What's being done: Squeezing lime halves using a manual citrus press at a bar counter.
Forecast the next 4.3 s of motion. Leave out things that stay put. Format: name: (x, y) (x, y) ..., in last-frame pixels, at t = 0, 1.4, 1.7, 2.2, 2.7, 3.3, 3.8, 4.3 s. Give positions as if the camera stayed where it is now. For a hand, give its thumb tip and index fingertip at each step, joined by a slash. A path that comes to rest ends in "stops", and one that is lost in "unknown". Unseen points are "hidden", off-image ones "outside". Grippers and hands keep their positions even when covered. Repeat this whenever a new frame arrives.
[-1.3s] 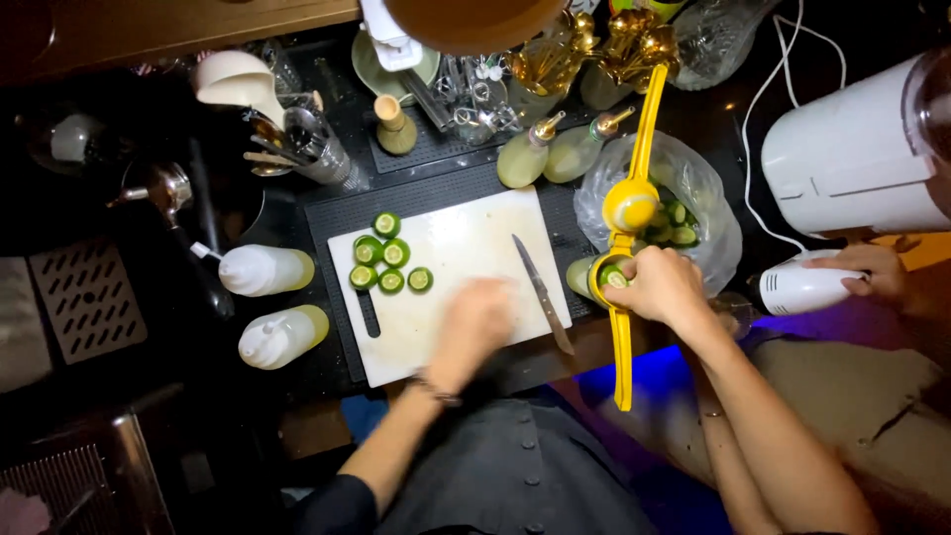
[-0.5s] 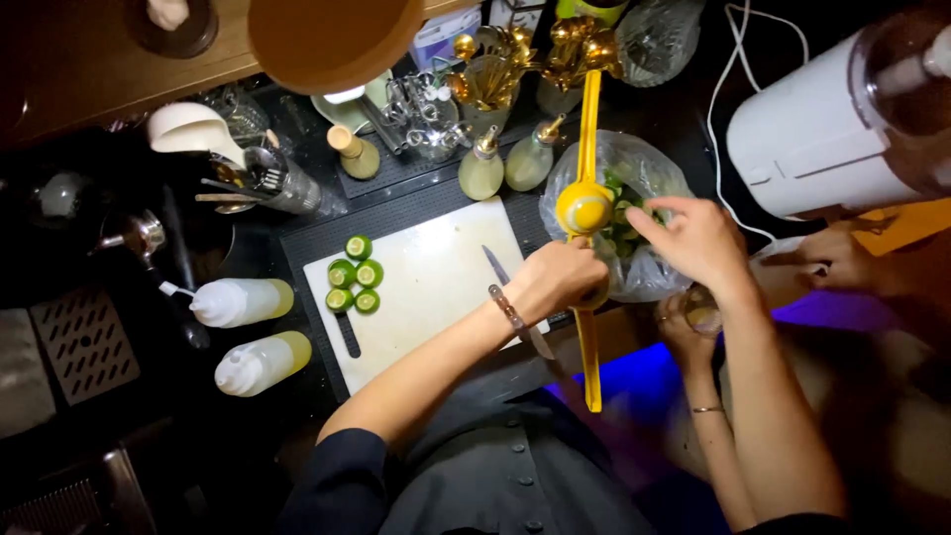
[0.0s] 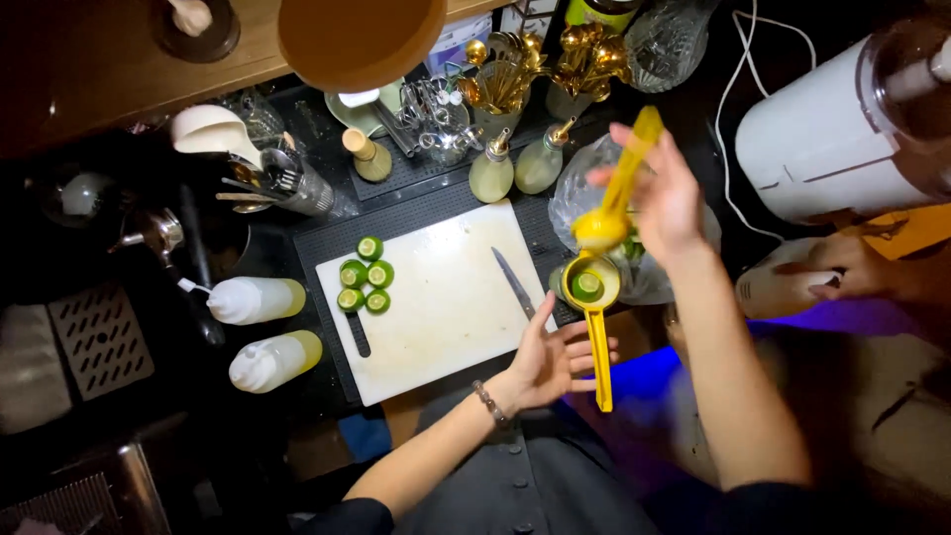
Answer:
lime half: (379, 273) (379, 273) (379, 273) (368, 277) (512, 278) (551, 284) (580, 288) hidden
left hand: (556, 291)/(594, 320) (611, 328)/(616, 329) (610, 329)/(617, 325) (383, 289)/(367, 267) (511, 301)/(500, 266) (573, 279)/(568, 278) (563, 298)/(578, 312) (630, 315)/(619, 324)
right hand: (667, 139)/(616, 144) (639, 288)/(616, 306) (578, 289)/(595, 269) (615, 267)/(634, 253) (646, 252)/(660, 242) (592, 138)/(592, 141) (674, 231)/(646, 228) (602, 368)/(596, 372)

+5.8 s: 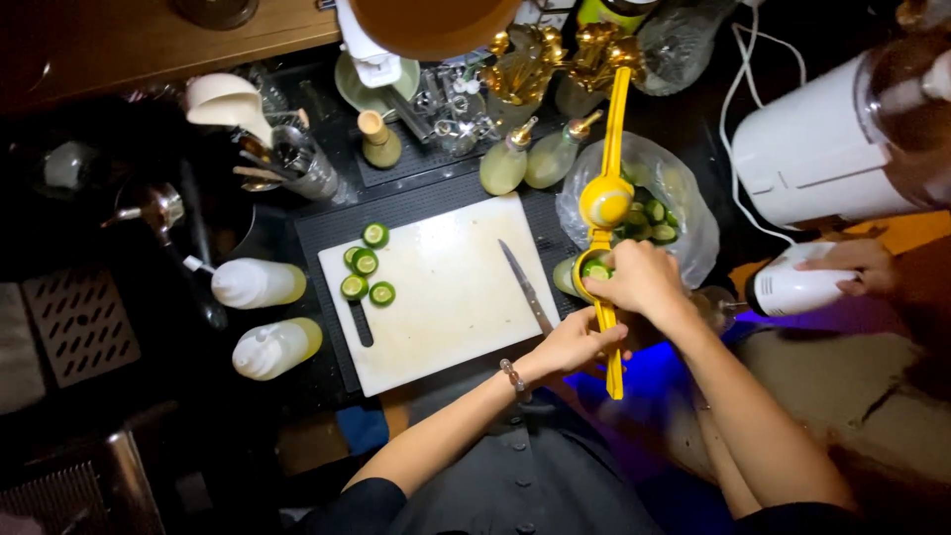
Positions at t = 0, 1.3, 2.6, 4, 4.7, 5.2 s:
yellow citrus press: (600, 239) (597, 231) (615, 269) (595, 239) (595, 239) (603, 233)
lime half: (364, 262) hidden hidden (586, 270) hidden hidden
lime half: (382, 293) (382, 293) (382, 293) (373, 293) (503, 281) (596, 272)
left hand: (624, 329)/(622, 330) (595, 269)/(591, 267) (640, 311)/(625, 334) (377, 300)/(373, 281) (594, 289)/(604, 263) (557, 270)/(568, 287)
right hand: (585, 282)/(607, 276) (644, 142)/(632, 156) (621, 343)/(620, 359) (575, 284)/(607, 277) (641, 223)/(663, 210) (687, 103)/(638, 108)

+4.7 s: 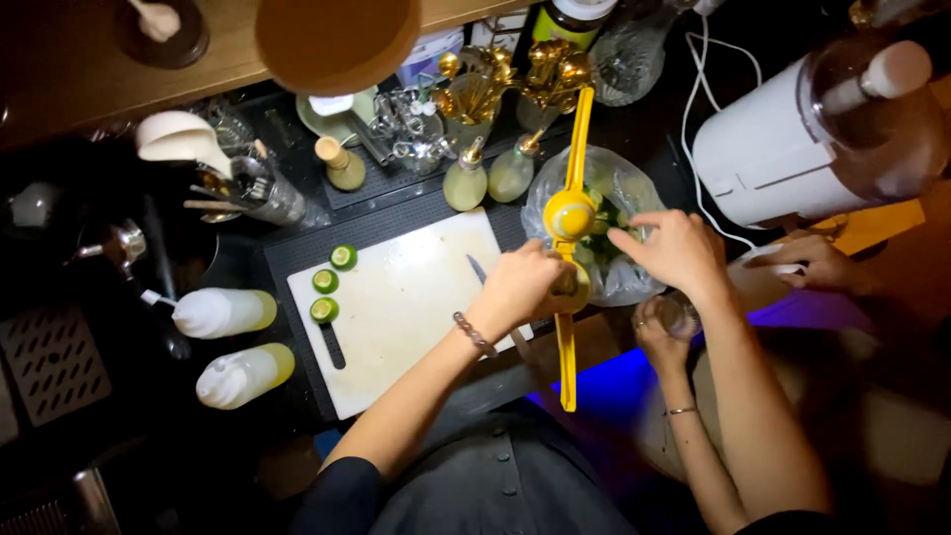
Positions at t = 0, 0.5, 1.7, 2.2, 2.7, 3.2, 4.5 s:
yellow citrus press: (566, 250) (569, 244) (583, 278) (563, 250) (548, 264) (548, 264) (604, 286)
lime half: (475, 298) (566, 282) hidden (568, 280) hidden hidden hidden
lime half: (324, 309) (324, 309) (324, 309) (324, 309) (321, 320) (533, 305) hidden
left hand: (564, 300)/(571, 274) (527, 283)/(541, 299) (597, 311)/(607, 332) (593, 325)/(600, 328) (350, 320)/(319, 302) (537, 322)/(535, 296) (630, 332)/(613, 335)
right hand: (604, 231)/(626, 216) (633, 115)/(592, 121) (605, 339)/(613, 351) (564, 290)/(584, 278) (603, 289)/(620, 275) (621, 267)/(636, 258) (609, 369)/(602, 375)

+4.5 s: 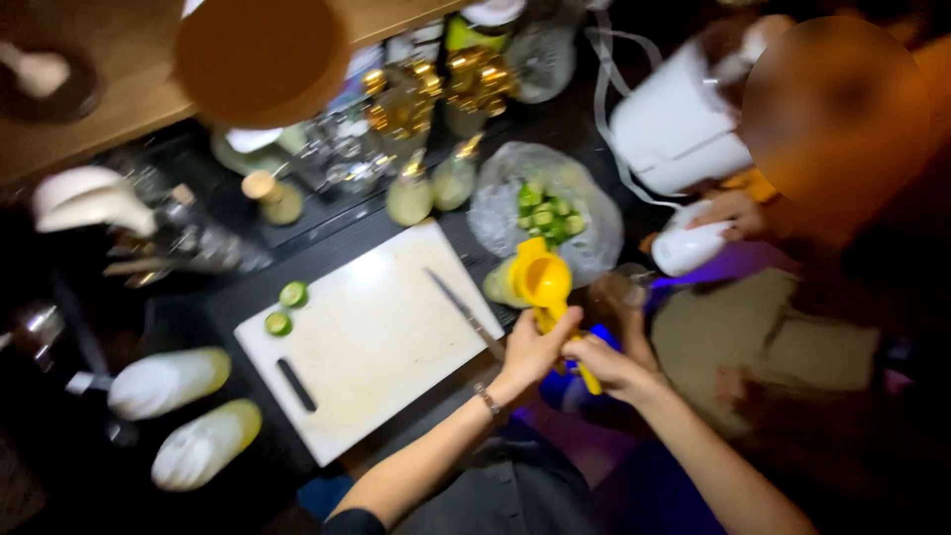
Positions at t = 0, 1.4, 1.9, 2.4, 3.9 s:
yellow citrus press: (541, 273) (498, 248) (504, 256) (504, 256) (538, 274)
lime half: (294, 294) (294, 294) (280, 300) (477, 282) hidden
left hand: (572, 312)/(558, 318) (546, 327)/(547, 323) (305, 303)/(285, 284) (474, 300)/(467, 273) (566, 315)/(551, 323)
right hand: (562, 352)/(556, 359) (496, 291)/(522, 284) (556, 256)/(573, 237) (577, 243)/(588, 225) (563, 358)/(556, 361)

